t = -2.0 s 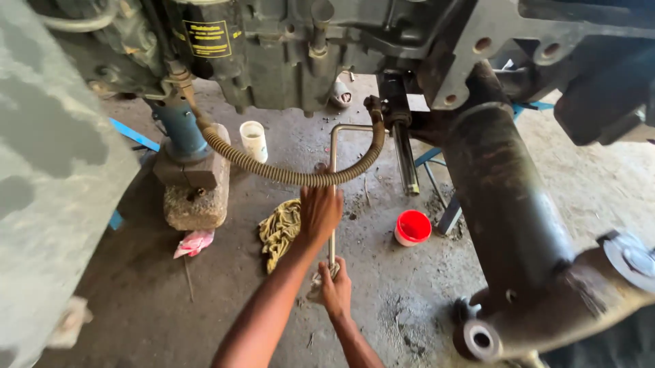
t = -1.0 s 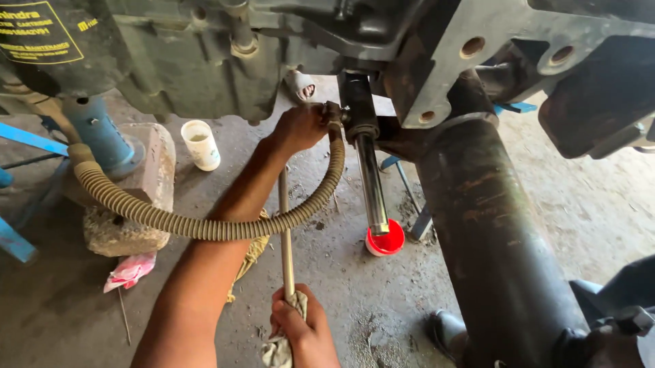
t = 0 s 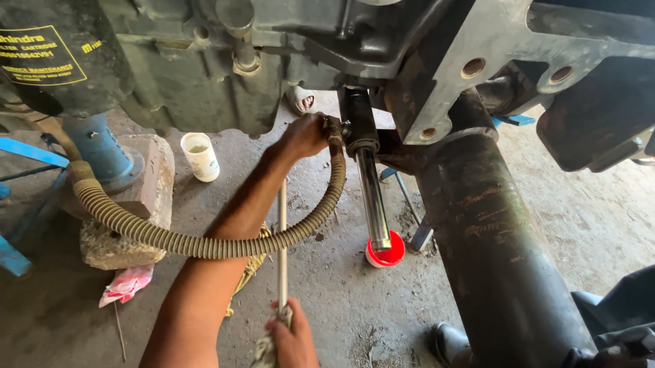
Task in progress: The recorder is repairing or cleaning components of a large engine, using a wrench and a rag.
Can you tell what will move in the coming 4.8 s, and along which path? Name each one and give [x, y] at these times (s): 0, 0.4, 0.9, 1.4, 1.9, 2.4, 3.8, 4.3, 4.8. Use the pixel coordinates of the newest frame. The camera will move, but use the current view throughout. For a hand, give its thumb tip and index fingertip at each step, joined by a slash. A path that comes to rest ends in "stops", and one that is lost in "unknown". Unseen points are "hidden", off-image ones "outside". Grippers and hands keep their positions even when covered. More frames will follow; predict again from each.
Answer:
long L-shaped steel wrench: [283, 213] [285, 225] [278, 219] [284, 207] [280, 223] [271, 236] [268, 231] [265, 232] [265, 257]
off-white rag: [268, 348] [274, 341] [280, 311] [286, 286] [267, 320] outside outside outside outside
left hand: [335, 131]/[329, 134] [327, 149]/[321, 139] [275, 193]/[286, 220] [276, 190]/[284, 213] [320, 156]/[323, 147] [321, 155]/[318, 148] [321, 150]/[320, 145] [315, 146]/[310, 147] [319, 163]/[320, 158]
right hand: [270, 327]/[270, 310] [280, 306]/[282, 303] [271, 293]/[277, 300] [268, 281]/[277, 284] [275, 287]/[279, 290] [260, 359]/[262, 340] [252, 359]/[244, 344] outside/[248, 354] outside

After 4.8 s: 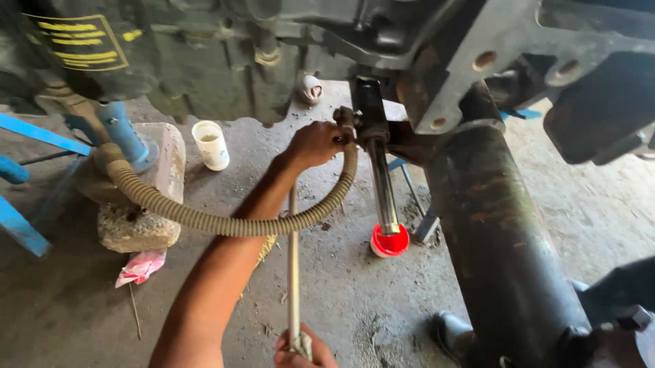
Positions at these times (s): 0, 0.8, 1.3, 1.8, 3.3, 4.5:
long L-shaped steel wrench: [294, 235] [298, 231] [301, 231] [304, 225] [297, 203] [284, 251]
off-white rag: [301, 350] [299, 335] [289, 334] hidden [286, 305] outside
left hand: [346, 147]/[345, 143] [353, 132]/[343, 135] [334, 168]/[332, 162] [313, 274]/[307, 276] [301, 228]/[297, 234] [335, 152]/[331, 146]
right hand: [278, 354]/[282, 338] [292, 343]/[287, 333] [301, 305]/[294, 306] [295, 311]/[304, 302] [292, 279]/[301, 285] [280, 334]/[289, 329]

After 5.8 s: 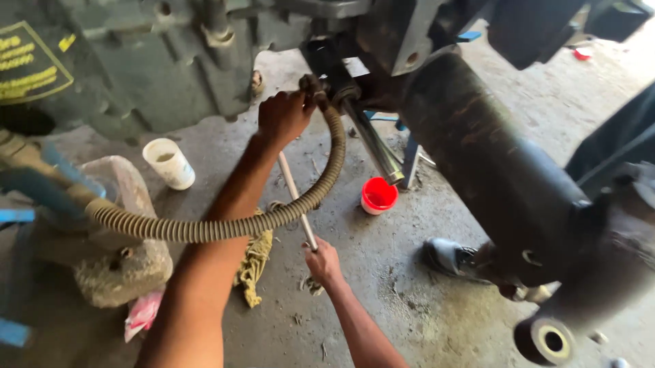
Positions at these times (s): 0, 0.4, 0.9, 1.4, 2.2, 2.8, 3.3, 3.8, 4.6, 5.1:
long L-shaped steel wrench: [293, 189] [290, 172] [275, 165] [285, 189] [290, 208] [312, 209] [293, 210] [300, 197] [293, 195] [293, 199]
off-white rag: [313, 285] [297, 265] hidden hidden [339, 339] outside outside [401, 349] [336, 301] [354, 316]
left hand: [314, 103]/[304, 102] [304, 88]/[293, 100] [293, 110]/[290, 111] [305, 121]/[291, 120] [309, 123]/[303, 117] [313, 115]/[310, 115] [313, 108]/[308, 115] [314, 110]/[312, 123] [303, 95]/[295, 103] [311, 97]/[305, 105]
right hand: [309, 249]/[309, 244] [303, 233]/[307, 238] [296, 223]/[299, 226] [305, 237]/[305, 238] [315, 291]/[316, 284] [383, 310]/[352, 272] [330, 313]/[310, 273] [353, 302]/[334, 279] [314, 267]/[316, 238] [312, 272]/[311, 235]

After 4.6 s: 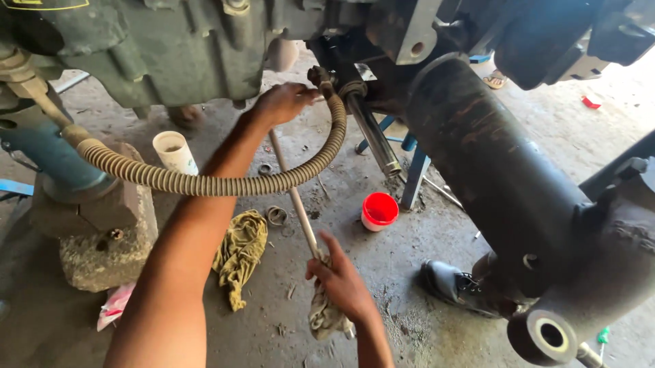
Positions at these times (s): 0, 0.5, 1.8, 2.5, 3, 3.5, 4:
long L-shaped steel wrench: [294, 192] [293, 195] [300, 188] [318, 123] [312, 110] [313, 100] [321, 157]
off-white rag: [325, 312] [345, 324] [327, 329] outside [369, 346] [364, 328] [359, 314]
left hand: [317, 94]/[308, 104] [325, 99]/[318, 108] [316, 96]/[313, 80] [338, 169]/[344, 197] [356, 151]/[352, 200] [337, 140]/[347, 179] [326, 140]/[316, 141]
right hand: [306, 269]/[312, 239] [303, 266]/[308, 229] [309, 259]/[323, 222] [360, 268]/[371, 279] [354, 270]/[366, 259] [338, 246]/[349, 244] [333, 263]/[342, 249]

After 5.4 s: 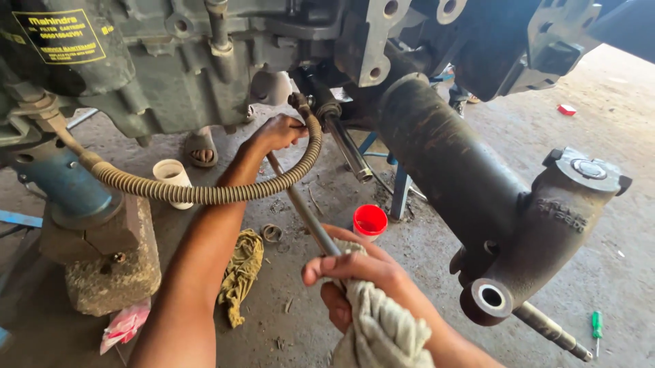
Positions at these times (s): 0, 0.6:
right hand: [334, 265]/[315, 233] [334, 288]/[317, 249]

